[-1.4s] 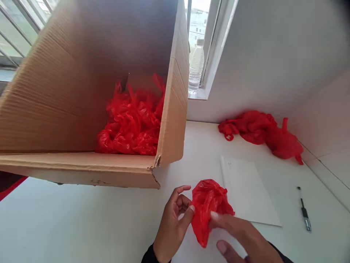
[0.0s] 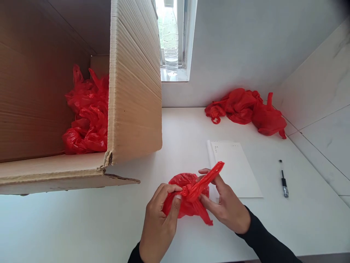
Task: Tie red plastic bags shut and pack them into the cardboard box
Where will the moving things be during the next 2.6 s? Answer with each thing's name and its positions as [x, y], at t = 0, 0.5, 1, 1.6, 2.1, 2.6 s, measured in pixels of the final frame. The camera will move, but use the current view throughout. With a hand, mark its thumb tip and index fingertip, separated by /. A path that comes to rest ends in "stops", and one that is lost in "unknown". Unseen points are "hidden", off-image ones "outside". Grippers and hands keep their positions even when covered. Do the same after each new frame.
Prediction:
red plastic bag: [189, 196] [194, 196] [194, 200] [186, 202] [185, 207] [184, 209]
left hand: [180, 195]/[182, 191] [180, 201]/[182, 189] [174, 204]/[178, 192] [162, 208]/[167, 196] [156, 223]/[155, 209] [161, 206]/[163, 203]
right hand: [203, 190]/[200, 175] [204, 189]/[204, 184] [220, 186]/[218, 183] [209, 212]/[198, 199] [251, 218]/[250, 216] [207, 219]/[209, 225]

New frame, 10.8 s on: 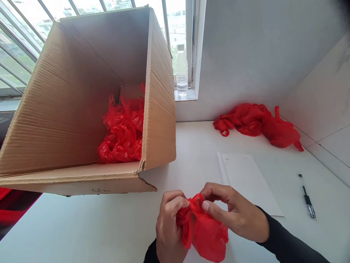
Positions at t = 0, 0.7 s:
red plastic bag: [207, 230] [201, 224]
left hand: [189, 207]/[190, 206] [174, 235]/[179, 208]
right hand: [203, 203]/[202, 210] [227, 191]/[221, 187]

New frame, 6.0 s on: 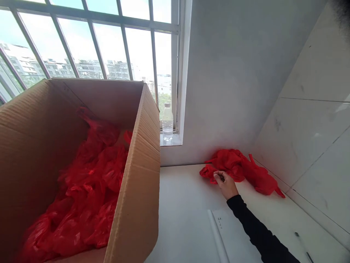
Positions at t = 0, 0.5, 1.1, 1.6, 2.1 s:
red plastic bag: [211, 173] [211, 196] [204, 218] outside outside
right hand: [213, 173]/[213, 174] [218, 177]/[216, 176] [215, 206]/[211, 205] [218, 232]/[211, 231] outside

